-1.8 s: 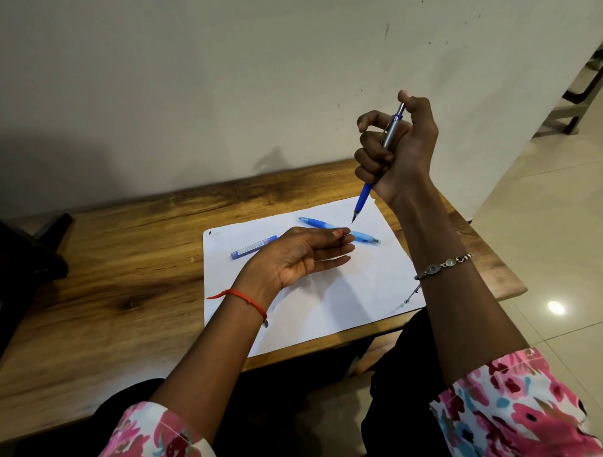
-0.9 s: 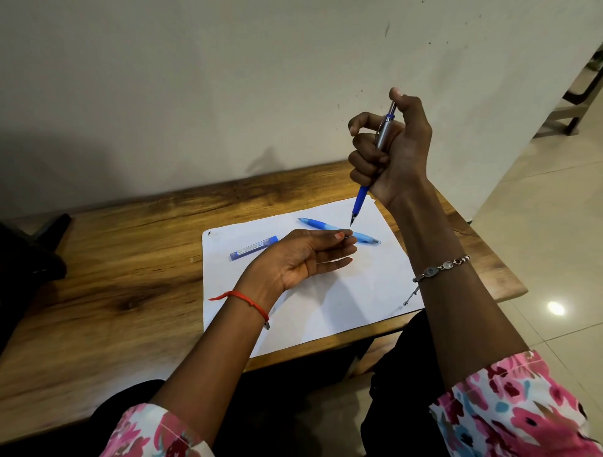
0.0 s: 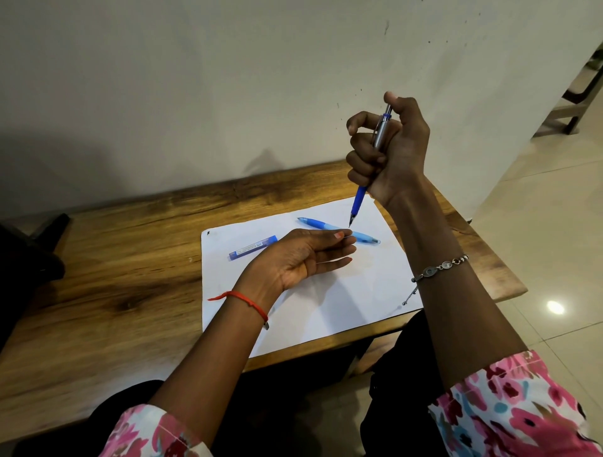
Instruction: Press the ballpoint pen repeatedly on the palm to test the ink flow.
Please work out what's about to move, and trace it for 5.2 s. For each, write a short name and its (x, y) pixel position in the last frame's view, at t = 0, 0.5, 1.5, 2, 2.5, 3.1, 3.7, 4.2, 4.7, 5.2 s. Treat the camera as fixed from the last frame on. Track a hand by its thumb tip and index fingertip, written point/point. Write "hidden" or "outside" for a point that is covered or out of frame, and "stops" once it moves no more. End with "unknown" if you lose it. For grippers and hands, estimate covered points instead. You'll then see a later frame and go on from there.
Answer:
right hand: (380, 100)/(353, 136) (381, 99)/(353, 135) (380, 102)/(353, 136) (379, 101)/(351, 138) (380, 101)/(352, 138) (378, 101)/(352, 139) (383, 96)/(369, 135) (384, 99)/(380, 144) (388, 99)/(369, 139) (389, 99)/(366, 138)

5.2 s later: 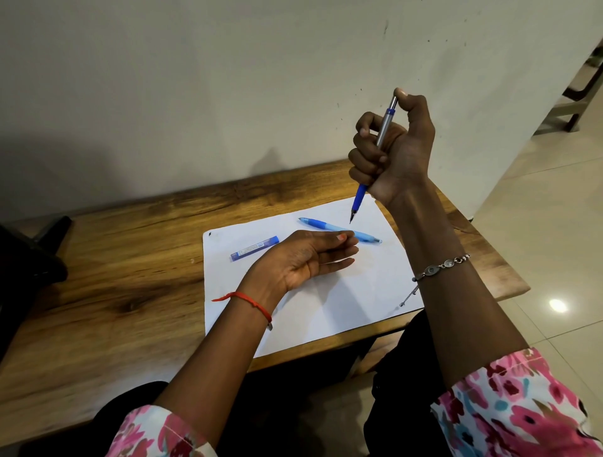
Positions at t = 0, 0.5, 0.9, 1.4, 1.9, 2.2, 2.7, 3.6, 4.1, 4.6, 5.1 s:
blue and silver mechanical pencil: (374, 158) (373, 162) (370, 163) (373, 160) (369, 165) (370, 164) (371, 164) (373, 162) (377, 162) (358, 152) (318, 164)
left hand: (345, 240)/(354, 240) (344, 240)/(354, 238) (344, 240)/(354, 239) (344, 240)/(353, 239) (345, 241)/(355, 240) (346, 241)/(355, 241) (345, 242)/(355, 241) (343, 239)/(353, 238) (342, 238)/(352, 236) (328, 219)/(335, 206) (292, 186)/(293, 179)
right hand: (390, 98)/(367, 138) (389, 101)/(365, 137) (385, 100)/(357, 139) (389, 100)/(361, 136) (381, 102)/(353, 138) (383, 100)/(354, 136) (384, 101)/(357, 137) (396, 103)/(383, 144) (400, 104)/(382, 143) (366, 128)/(361, 130) (334, 155)/(325, 155)

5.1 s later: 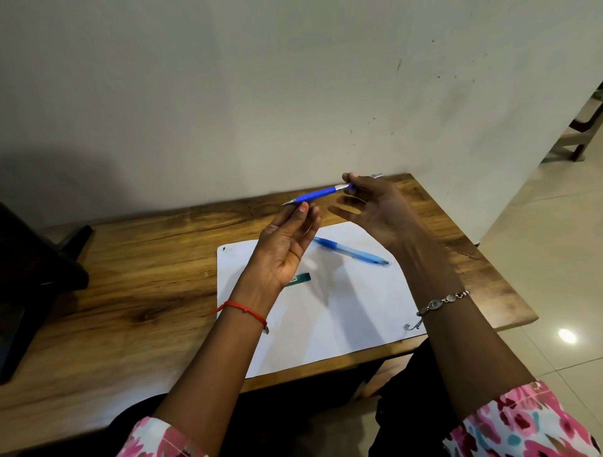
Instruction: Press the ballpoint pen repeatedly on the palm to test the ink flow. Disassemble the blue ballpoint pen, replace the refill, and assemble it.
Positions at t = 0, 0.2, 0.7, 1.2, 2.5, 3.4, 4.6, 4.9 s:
blue and silver mechanical pencil: (334, 188) (329, 195) (323, 232) (329, 256) stops
light blue mechanical pencil: (349, 251) (349, 251) (349, 251) (349, 251) (341, 191) (335, 212) (335, 221) (334, 221)
left hand: (307, 207)/(308, 200) (301, 205)/(302, 199) (284, 222)/(283, 221) (267, 222)/(266, 220) (324, 208)/(326, 199) (334, 215)/(347, 220) (333, 225)/(344, 233) (332, 226)/(343, 234)
right hand: (348, 179)/(340, 180) (345, 197)/(344, 199) (330, 247)/(332, 237) (334, 270)/(341, 248) (334, 188)/(334, 192) (345, 169)/(340, 181) (348, 184)/(346, 194) (351, 181)/(349, 191)

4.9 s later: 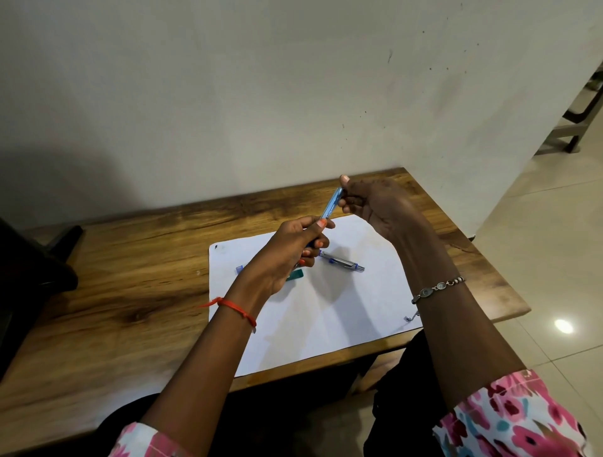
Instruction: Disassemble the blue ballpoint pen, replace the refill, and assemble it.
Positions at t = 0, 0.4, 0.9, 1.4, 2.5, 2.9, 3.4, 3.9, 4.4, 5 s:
light blue mechanical pencil: (324, 217) (314, 229) (313, 231) (311, 236) (325, 228) (337, 236) stops
green lead case: (295, 274) (295, 274) (295, 274) (295, 274) (295, 274) (295, 274) (277, 280) (292, 259) (300, 255) (279, 276)
tiny pencil eraser plug: hidden hidden (351, 240) (354, 255) stops
left hand: (324, 222)/(334, 230) (317, 228)/(327, 235) (316, 228)/(327, 236) (314, 231)/(328, 237) (283, 223)/(281, 208) (266, 219)/(264, 207) (296, 271)/(294, 260) (306, 249)/(301, 248) (312, 241)/(308, 238) (271, 252)/(266, 245)
right hand: (342, 176)/(341, 187) (346, 227)/(357, 224) (348, 237)/(355, 230) (336, 199)/(334, 209) (350, 240)/(350, 226) (359, 251)/(362, 231) (347, 221)/(358, 220) (323, 217)/(326, 219) (309, 228)/(309, 231) (310, 221)/(315, 228)

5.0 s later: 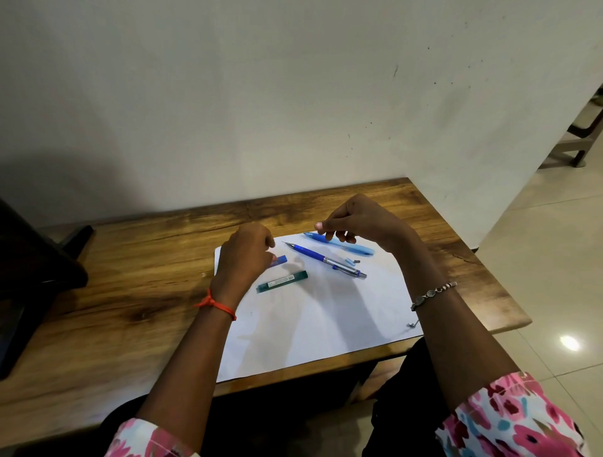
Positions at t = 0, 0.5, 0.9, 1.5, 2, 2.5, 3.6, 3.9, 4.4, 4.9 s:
blue lead case: (277, 261) (275, 260) (302, 234) (307, 237) (293, 235) (292, 242) (300, 248) stops
blue lead case cap: hidden hidden (312, 216) (322, 203) (332, 232) hidden hidden (349, 228) (350, 227) hidden
left hand: (275, 256)/(270, 249) (281, 258)/(269, 256) (310, 226)/(307, 229) (310, 224)/(317, 229) (304, 223)/(307, 231) (300, 235)/(305, 238) (305, 236)/(313, 236) (305, 234)/(317, 235) (304, 234)/(316, 233) (311, 232)/(318, 236)
right hand: (315, 227)/(319, 234) (315, 226)/(319, 233) (316, 217)/(316, 225) (323, 200)/(321, 206) (321, 228)/(310, 229) (318, 249)/(311, 248) (322, 224)/(314, 226) (324, 220)/(317, 220) (323, 221)/(321, 225) (318, 221)/(321, 225)

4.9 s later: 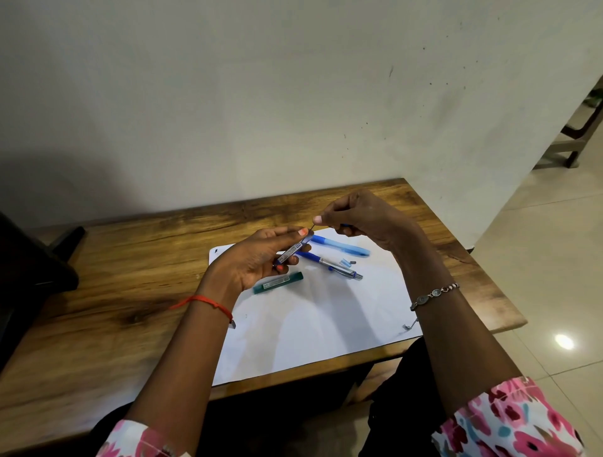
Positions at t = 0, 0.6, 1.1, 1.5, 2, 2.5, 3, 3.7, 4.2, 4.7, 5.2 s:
blue lead case: (294, 249) (292, 250) (288, 237) (286, 239) (286, 239) (288, 241) (288, 241) (292, 240) (291, 242) (287, 245) (282, 264)
blue lead case cap: hidden hidden (350, 209) (350, 210) (335, 196) (313, 209) (308, 214) (304, 223) (303, 225) (302, 232) (300, 264)
left hand: (306, 232)/(314, 237) (309, 233)/(313, 234) (300, 217)/(311, 225) (297, 218)/(309, 226) (295, 224)/(305, 225) (297, 225)/(306, 225) (298, 225)/(307, 226) (300, 226)/(307, 229) (300, 229)/(306, 232) (278, 220)/(282, 224) (296, 225)/(297, 225)
right hand: (314, 221)/(317, 226) (314, 211)/(320, 219) (326, 190)/(332, 204) (333, 197)/(331, 203) (333, 192)/(326, 193) (313, 212)/(308, 211) (311, 214)/(306, 208) (309, 217)/(309, 218) (306, 224)/(302, 219) (305, 235)/(300, 228) (312, 217)/(312, 223)

